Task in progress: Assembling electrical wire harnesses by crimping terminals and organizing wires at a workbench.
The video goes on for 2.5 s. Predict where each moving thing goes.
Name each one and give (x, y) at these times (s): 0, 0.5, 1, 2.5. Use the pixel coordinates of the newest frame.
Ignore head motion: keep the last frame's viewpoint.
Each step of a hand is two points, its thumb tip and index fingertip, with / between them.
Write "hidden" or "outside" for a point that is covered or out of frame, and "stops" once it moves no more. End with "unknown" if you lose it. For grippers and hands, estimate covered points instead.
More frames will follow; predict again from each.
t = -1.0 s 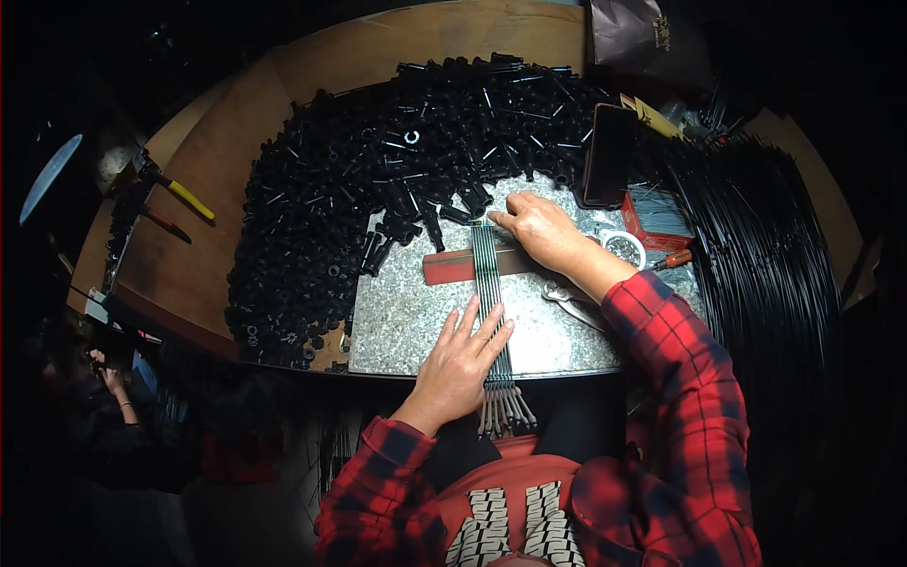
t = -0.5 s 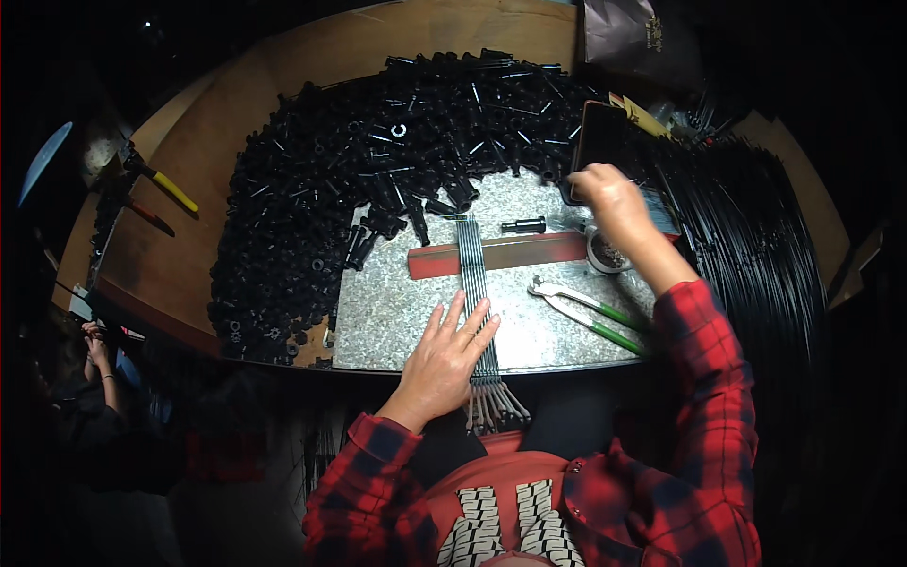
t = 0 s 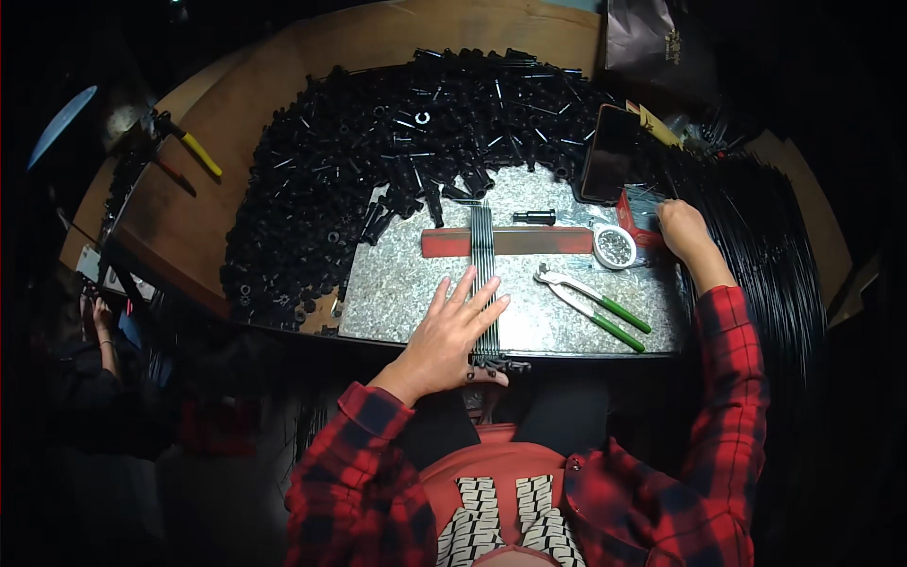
bundle of thin black metal ribs: (485, 283) (487, 297) (487, 296) (489, 314)
left hand: (498, 374)/(506, 298) (533, 369)/(548, 330) (522, 332)/(530, 309) (497, 384)/(515, 321)
right hand: (667, 217)/(666, 220) (656, 200)/(656, 200) (600, 316)/(578, 307) (552, 363)/(544, 347)

